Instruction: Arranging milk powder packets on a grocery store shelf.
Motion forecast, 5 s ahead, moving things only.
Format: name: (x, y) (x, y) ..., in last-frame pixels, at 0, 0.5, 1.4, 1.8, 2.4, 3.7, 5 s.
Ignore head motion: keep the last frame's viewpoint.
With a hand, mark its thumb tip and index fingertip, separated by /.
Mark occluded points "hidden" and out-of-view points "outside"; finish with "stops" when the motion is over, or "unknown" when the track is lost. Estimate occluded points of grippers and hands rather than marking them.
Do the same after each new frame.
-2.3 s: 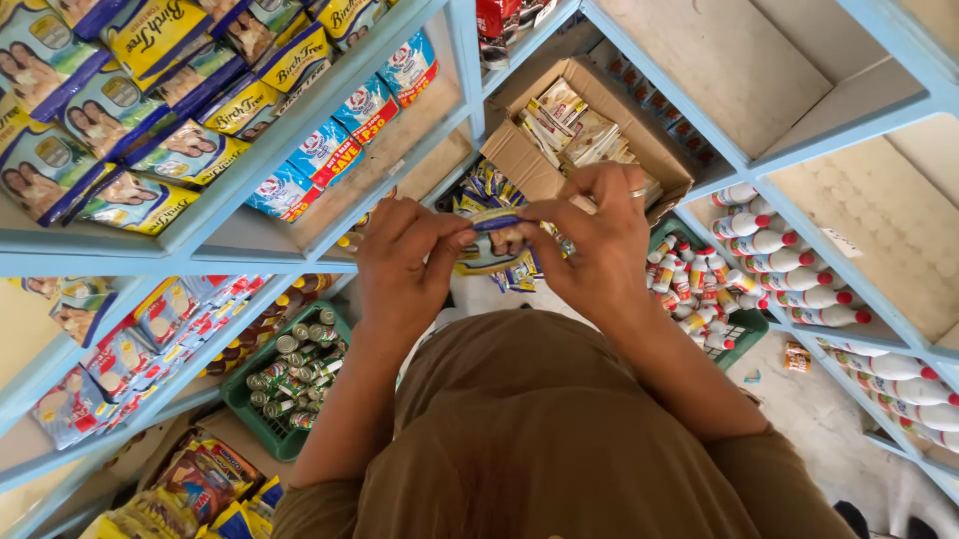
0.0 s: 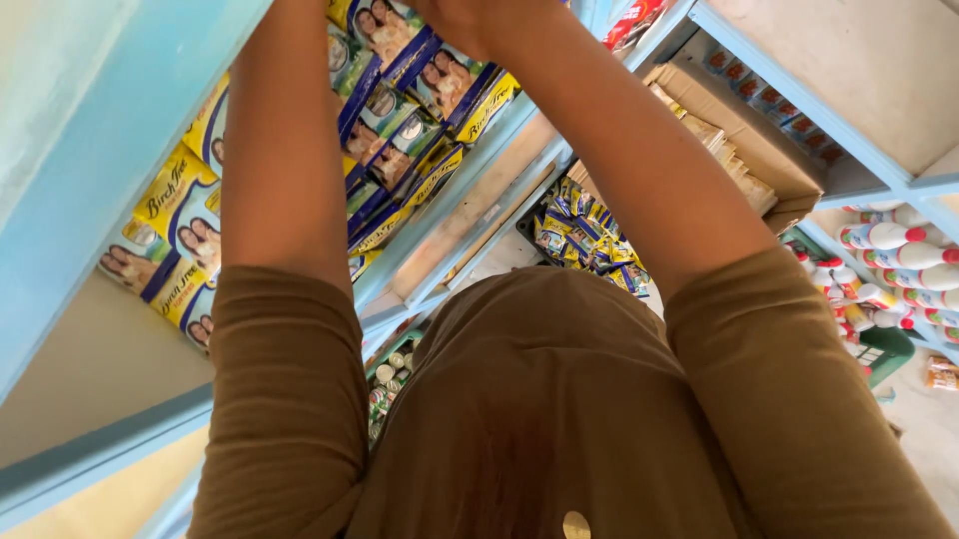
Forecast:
yellow Birch Tree milk powder twin packet: hidden hidden hidden hidden (640, 258) (680, 505) (528, 356)
yellow Birch Tree milk powder sachet: hidden hidden hidden hidden hidden (748, 502) (698, 420)

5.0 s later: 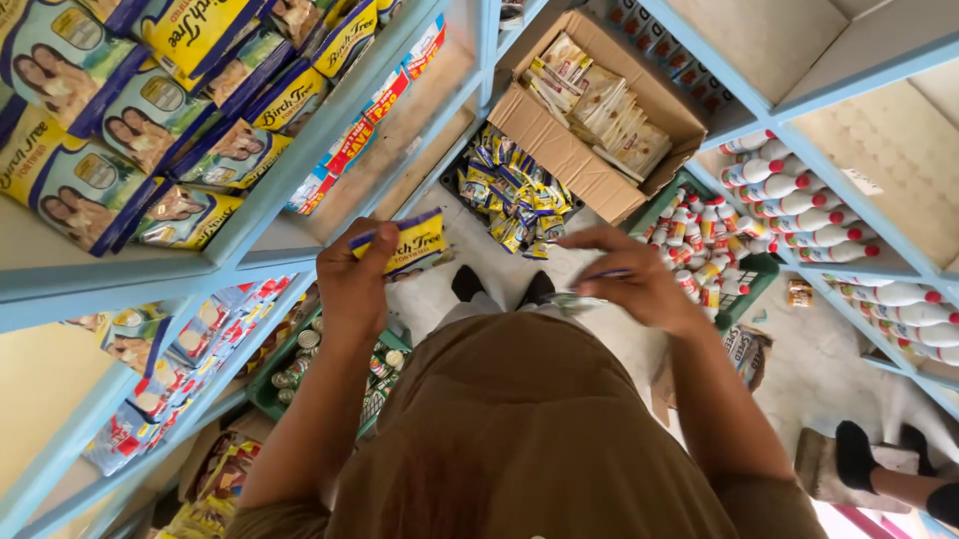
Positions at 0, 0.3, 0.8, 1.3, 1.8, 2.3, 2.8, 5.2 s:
yellow Birch Tree milk powder twin packet: (408, 244) (410, 214) (467, 243) (441, 297) (481, 273) (468, 213) (446, 206) (79, 107)
yellow Birch Tree milk powder sachet: (587, 290) (479, 276) (506, 230) (549, 205) hidden hidden hidden hidden
left hand: (390, 231)/(397, 234) (351, 160)/(373, 155) (472, 278)/(454, 257) (439, 302)/(437, 296) (473, 288)/(476, 279) (467, 223)/(453, 199) (478, 233)/(418, 189) unknown
right hand: (579, 296)/(576, 289) (475, 291)/(469, 279) (513, 213)/(507, 210) (556, 182)/(550, 193) (541, 223)/(534, 182) (505, 232)/(486, 221) (501, 218)/(486, 210) (154, 120)/(56, 86)

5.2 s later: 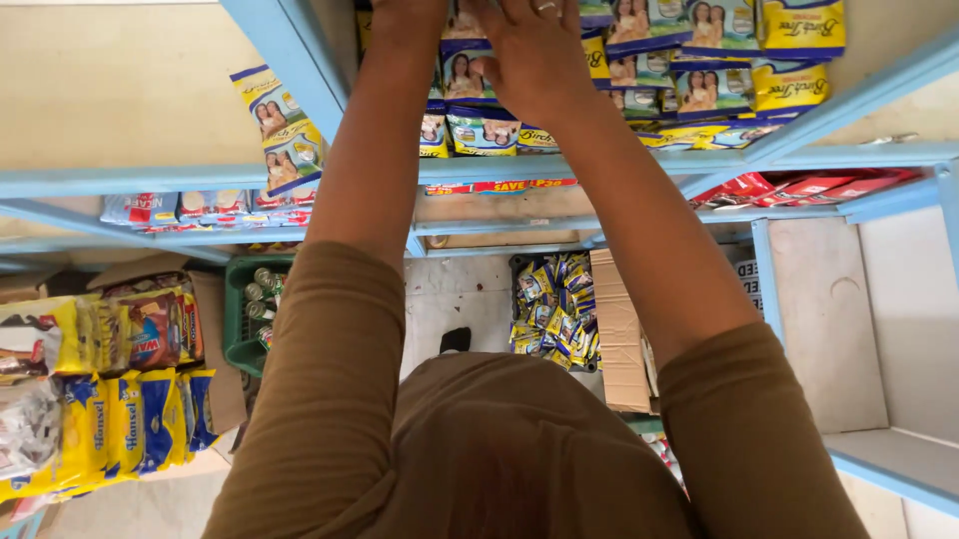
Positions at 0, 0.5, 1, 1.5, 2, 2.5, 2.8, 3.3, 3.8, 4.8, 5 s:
yellow Birch Tree milk powder twin packet: (465, 18) (474, 15) outside outside stops
yellow Birch Tree milk powder twin packet: (280, 130) (280, 130) (280, 130) (282, 100) (403, 259) (560, 236) (562, 254) (552, 250) (558, 270) (532, 274) (512, 249)
right hand: (485, 65)/outside (491, 73)/(479, 1) (496, 71)/outside (481, 81)/(474, 34) (414, 229)/(393, 245) (578, 243)/(563, 229) (558, 321)/(582, 275) (574, 334)/(580, 308) (583, 292)/(598, 286) (561, 278)/(613, 229) (530, 282)/(576, 227)

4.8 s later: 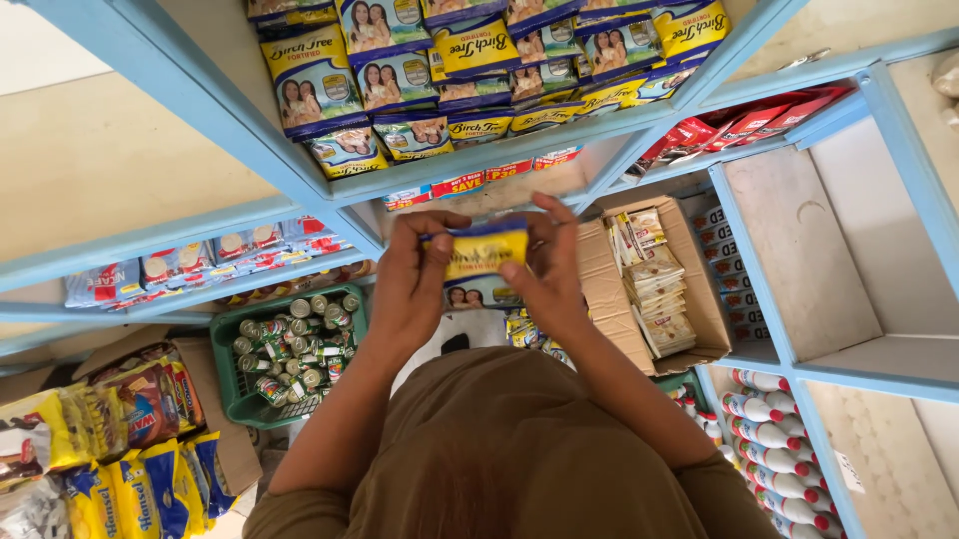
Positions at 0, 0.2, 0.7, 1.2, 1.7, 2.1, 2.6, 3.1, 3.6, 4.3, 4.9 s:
yellow Birch Tree milk powder twin packet: (481, 265) (458, 247) (365, 82) (314, 65) (324, 40) (311, 21) (300, 22) hidden hidden hidden hidden
yellow Birch Tree milk powder twin packet: hidden hidden hidden hidden hidden hidden hidden hidden (592, 300) (602, 317) (691, 273)
left hand: (444, 235)/(440, 231) (415, 213)/(412, 211) (369, 194)/(348, 171) (356, 182)/(359, 152) (378, 113)/(350, 55) (400, 99)/(361, 33) (430, 102)/(401, 41) (541, 320)/(545, 310) (572, 305)/(575, 294) (601, 320)/(596, 304) (676, 323)/(699, 272)
right hand: (506, 262)/(543, 205) (479, 272)/(509, 211) (391, 103)/(393, 73) (329, 73)/(319, 35) (390, 91)/(381, 53) (503, 213)/(496, 196) (573, 345)/(572, 333) (584, 372)/(584, 359) (591, 365)/(588, 361) (583, 344)/(587, 338) (691, 308)/(686, 304)

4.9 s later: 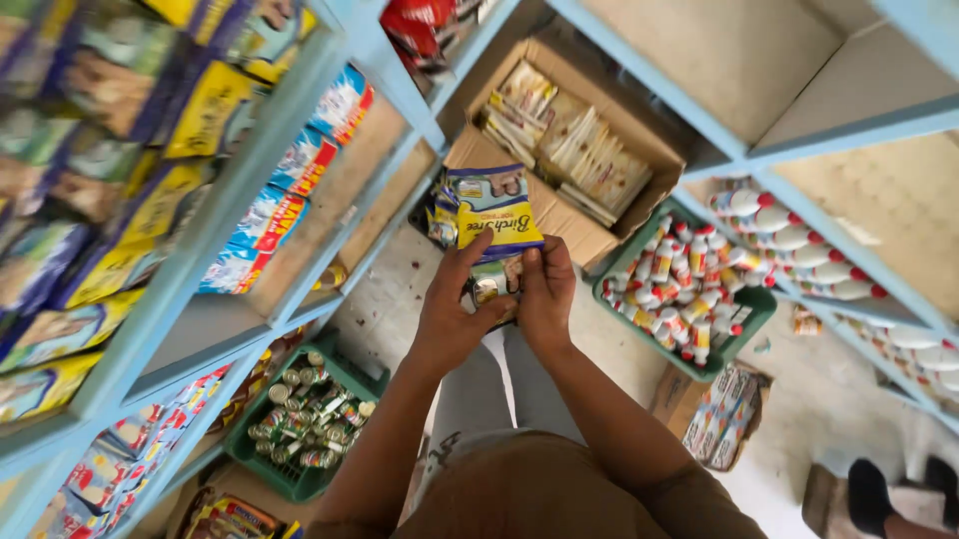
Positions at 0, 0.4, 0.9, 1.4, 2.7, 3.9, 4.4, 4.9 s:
yellow Birch Tree milk powder twin packet: (494, 222) (434, 303) (399, 369) (402, 377) (397, 369) (7, 130) (12, 61) outside
left hand: (510, 304)/(487, 232) (420, 318)/(396, 273) (384, 399)/(360, 374) (392, 405)/(367, 378) (423, 438)/(346, 364) outside unknown
right hand: (532, 249)/(525, 247) (469, 280)/(468, 288) (444, 328)/(445, 338) (452, 370)/(467, 347) (405, 323)/(408, 318) outside unknown

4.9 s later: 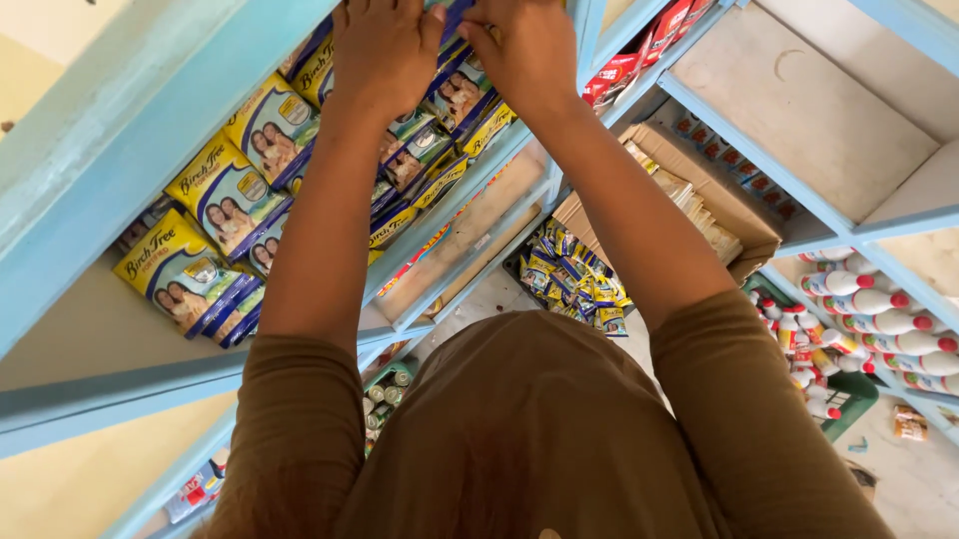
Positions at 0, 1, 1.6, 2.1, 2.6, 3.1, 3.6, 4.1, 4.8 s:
yellow Birch Tree milk powder twin packet: hidden hidden (577, 264) (624, 297) (679, 371) (676, 440) (680, 458) (705, 465) (580, 338)
yellow Birch Tree milk powder sachet: hidden hidden hidden hidden (689, 409) (757, 463) (750, 473) (747, 474) (672, 322)
left hand: (437, 13)/outside (580, 291)/(576, 295) (576, 273)/(568, 273) (601, 299)/(601, 268) (696, 359)/(724, 319) (727, 427)/(704, 411) (740, 453)/(704, 426) (725, 493)/(706, 468) (591, 346)/(589, 337)
right hand: (465, 28)/(472, 20) (614, 383)/(614, 377) (631, 391)/(629, 386) (627, 339)/(648, 305) (679, 383)/(661, 381) (717, 439)/(743, 427) (718, 452)/(741, 439) (735, 474)/(726, 465) (671, 332)/(670, 325)

